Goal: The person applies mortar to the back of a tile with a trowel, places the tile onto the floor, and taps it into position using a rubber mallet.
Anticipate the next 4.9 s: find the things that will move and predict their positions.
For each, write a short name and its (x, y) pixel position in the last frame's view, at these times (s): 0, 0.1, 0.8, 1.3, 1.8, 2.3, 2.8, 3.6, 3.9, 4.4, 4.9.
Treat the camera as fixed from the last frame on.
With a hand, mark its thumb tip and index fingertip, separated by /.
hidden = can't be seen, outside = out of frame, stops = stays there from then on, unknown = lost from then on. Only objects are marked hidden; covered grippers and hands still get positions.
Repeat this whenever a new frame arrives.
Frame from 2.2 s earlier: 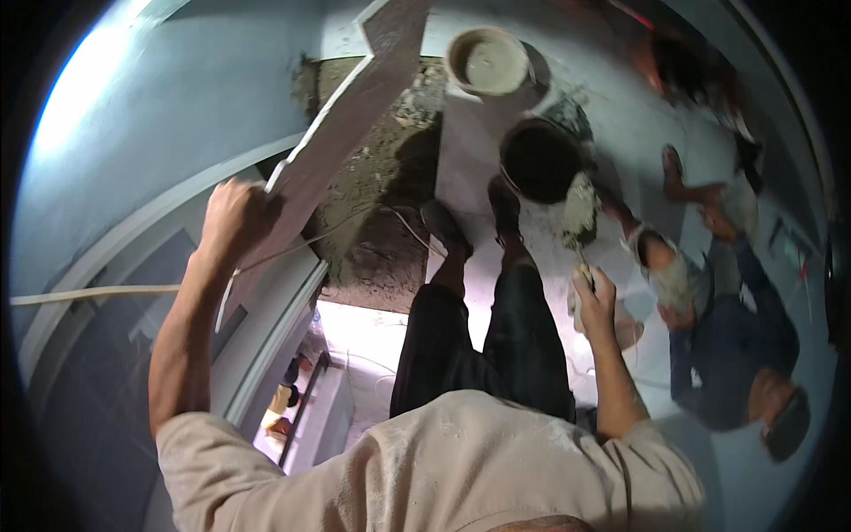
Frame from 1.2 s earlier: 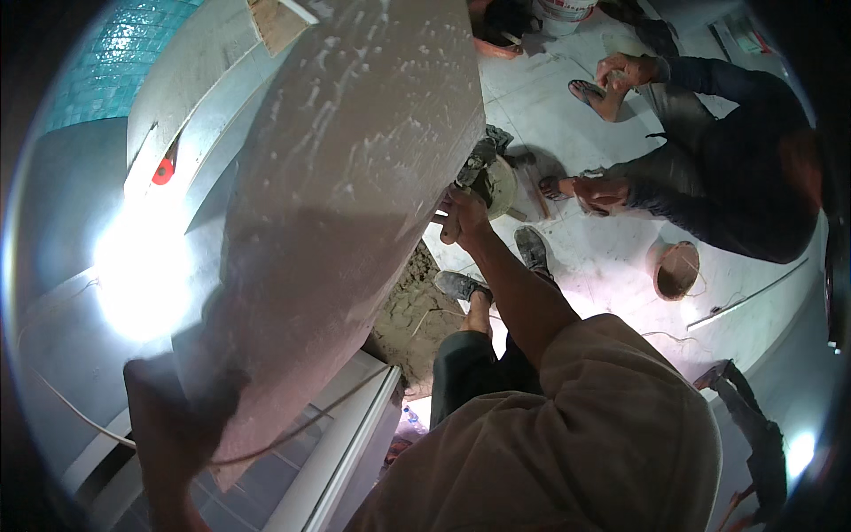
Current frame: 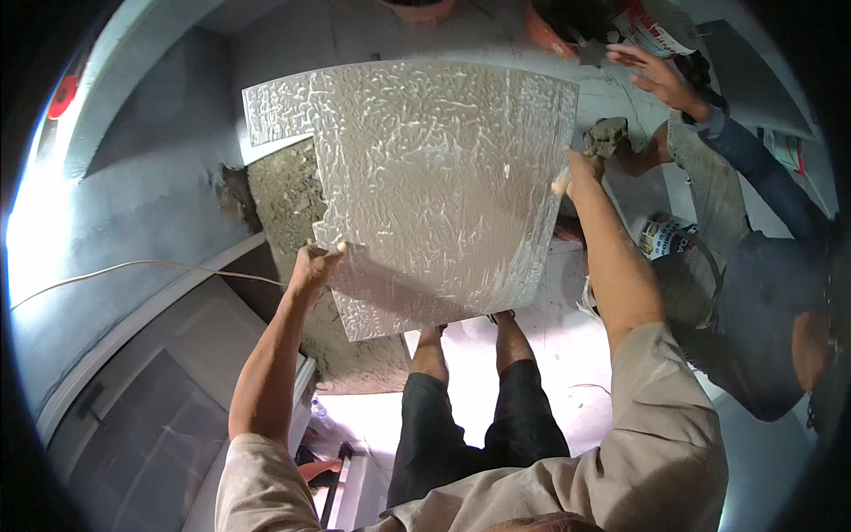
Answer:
large notched white floor tile: (432, 193) (437, 188) (453, 204) (460, 205) (460, 213) (461, 225) (460, 229) (461, 206) (461, 199) stops
trowel with wooden handle: (592, 150) (593, 144) (586, 145) (521, 199) (507, 264) (499, 256) (475, 298) (521, 155) (539, 138) (534, 135) (452, 162)
left hand: (341, 244)/(333, 262) (346, 226)/(349, 240) (362, 211)/(366, 219) (377, 217)/(369, 214) (385, 248)/(382, 246) (384, 249)/(384, 247) (383, 246)/(385, 246) (383, 253)/(379, 251) (380, 251)/(378, 250) (383, 252)/(381, 251) (387, 253)/(384, 252)
right hand: (565, 147)/(575, 156) (561, 138)/(569, 143) (556, 166)/(572, 169) (515, 239)/(526, 227) (520, 269)/(524, 264) (507, 260)/(511, 260) (486, 325)/(490, 314) (537, 178)/(542, 164) (535, 153)/(543, 153) (542, 143)/(533, 154) (443, 175)/(455, 184)

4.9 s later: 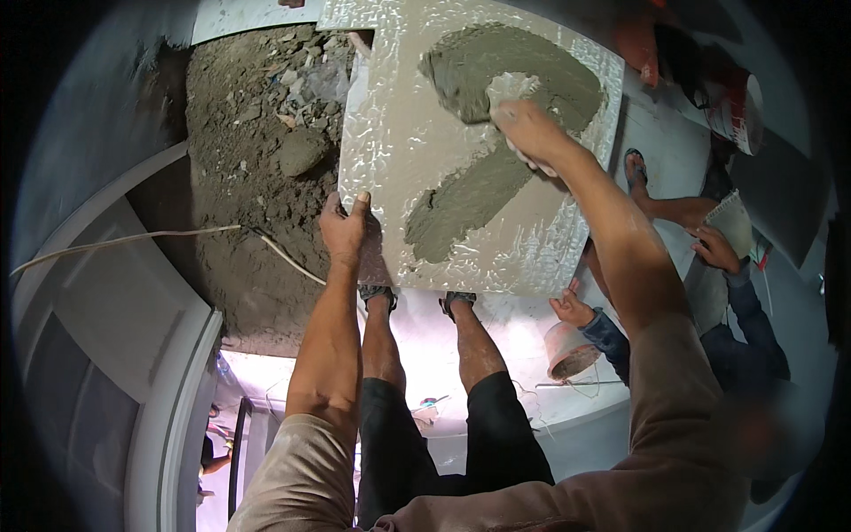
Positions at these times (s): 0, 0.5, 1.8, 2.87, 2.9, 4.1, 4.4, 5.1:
large notched white floor tile: (479, 146) (467, 140) (476, 153) (471, 166) (469, 169) (475, 149) stops
trowel with wooden handle: (509, 104) (499, 70) (445, 225) (549, 270) (545, 275) (458, 87) (407, 174) (594, 165)
left hand: (364, 193)/(354, 191) (368, 196)/(350, 194) (326, 187)/(350, 198) (337, 180)/(346, 195) (338, 179)/(346, 196) (341, 184)/(351, 204) (324, 187)/(357, 185) (342, 180)/(358, 197)
right hand: (493, 115)/(499, 129) (504, 80)/(513, 75) (462, 248)/(467, 237) (546, 282)/(549, 282) (541, 289)/(545, 289) (473, 101)/(479, 116) (428, 190)/(436, 183) (589, 169)/(584, 175)

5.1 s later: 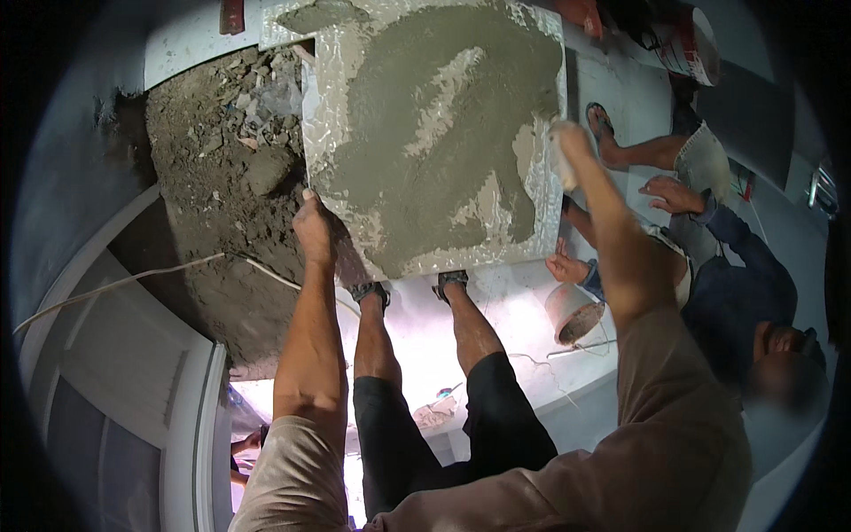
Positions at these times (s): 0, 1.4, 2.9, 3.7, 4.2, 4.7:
large notched white floor tile: (432, 133) (423, 128) (369, 331) (355, 406) (331, 299) (317, 70)
trowel with wooden handle: (553, 120) outside stops
left hand: (308, 188)/(328, 201) (298, 199)/(320, 204) (354, 364)/(352, 352) (325, 434)/(327, 422) (346, 336)/(351, 285) (253, 254)/(274, 207)
right hand: (549, 124)/(545, 131) (574, 114)/(555, 129) (449, 252)/(437, 231) (393, 360)/(403, 368) unknown

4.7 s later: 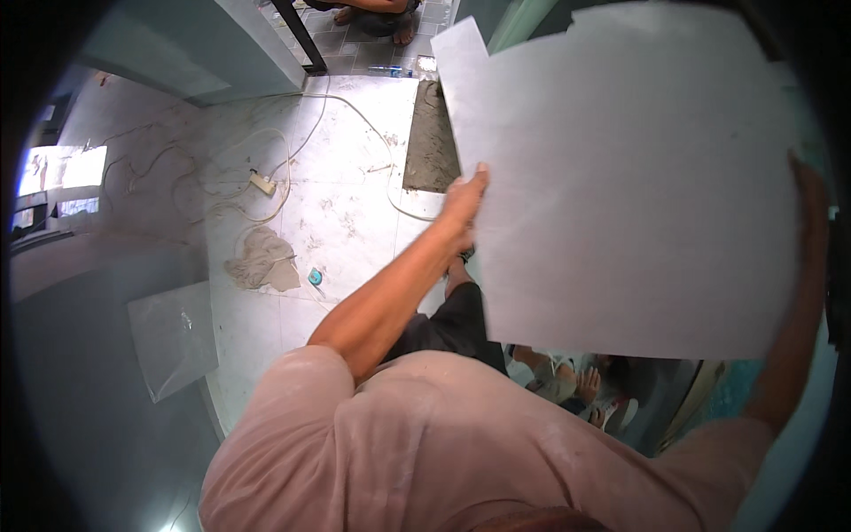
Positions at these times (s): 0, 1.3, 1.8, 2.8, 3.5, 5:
large notched white floor tile: (632, 193) (438, 165) (457, 179) (449, 162) (457, 175) (456, 135)
left hand: (485, 161)/(493, 179) (367, 135)/(358, 144) (396, 143)/(386, 147) (375, 139)/(368, 143) (378, 133)/(376, 135) (368, 117)/(372, 114)
right hand: (771, 156)/(770, 171) (500, 161)/(503, 168) (521, 190)/(524, 202) (511, 147)/(513, 151) (520, 171)/(518, 177) (534, 142)/(534, 142)

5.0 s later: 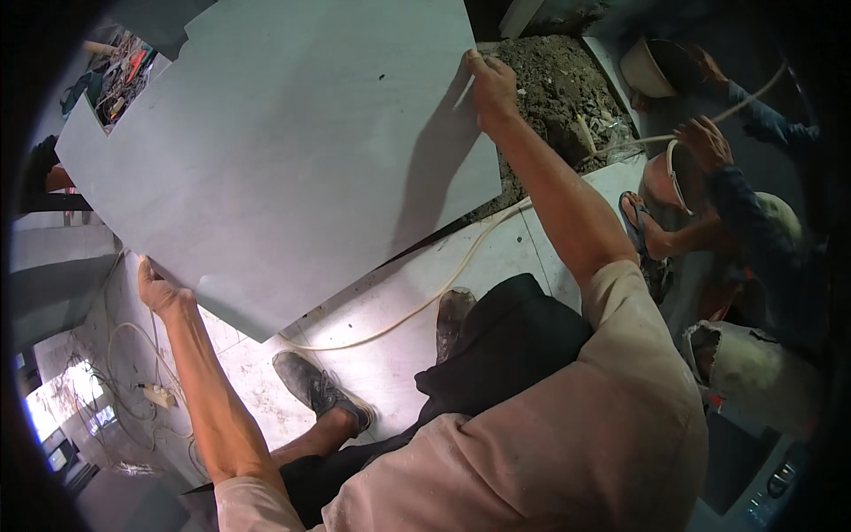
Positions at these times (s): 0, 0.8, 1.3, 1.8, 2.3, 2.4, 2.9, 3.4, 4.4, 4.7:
large notched white floor tile: (293, 153) (375, 184) (382, 183) (381, 175) (383, 177) (382, 173) (379, 176) (387, 163) (339, 190) (370, 162)
left hand: (141, 255)/(152, 238) (236, 229)/(246, 234) (253, 230)/(259, 237) (255, 219)/(258, 226) (256, 209)/(257, 221) (256, 208)/(256, 220) (270, 256)/(257, 226) (287, 292)/(268, 242) (283, 302)/(262, 254) (275, 267)/(252, 216)
right hand: (469, 53)/(469, 56) (493, 102)/(494, 113) (487, 108)/(487, 120) (482, 98)/(485, 112) (486, 96)/(489, 113) (485, 95)/(488, 111) (483, 89)/(496, 102) (488, 76)/(497, 88) (234, 178)/(220, 140) (257, 189)/(254, 162)

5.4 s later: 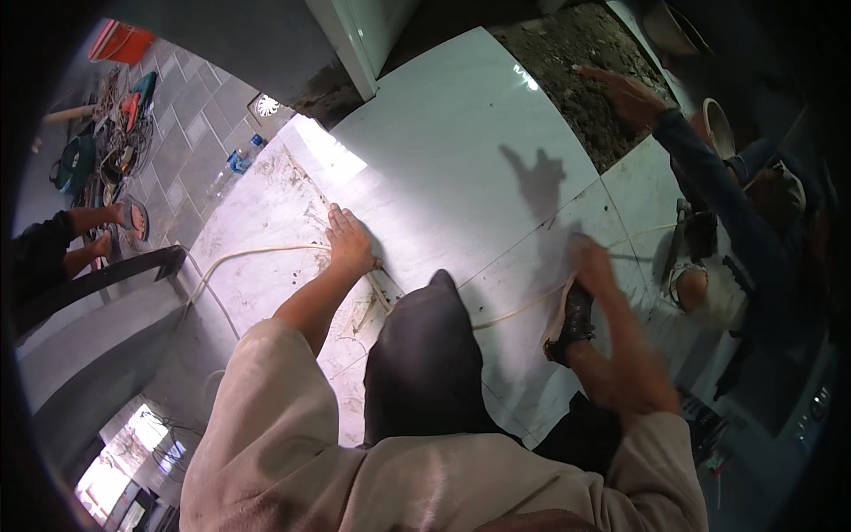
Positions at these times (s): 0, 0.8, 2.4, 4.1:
left hand: (376, 265)/(339, 214) (372, 258)/(356, 234) (493, 219)/(493, 194) (333, 341)/(336, 344)
right hand: (570, 252)/(570, 241) (550, 499)/(553, 499) (461, 465)/(457, 462) (685, 374)/(685, 373)

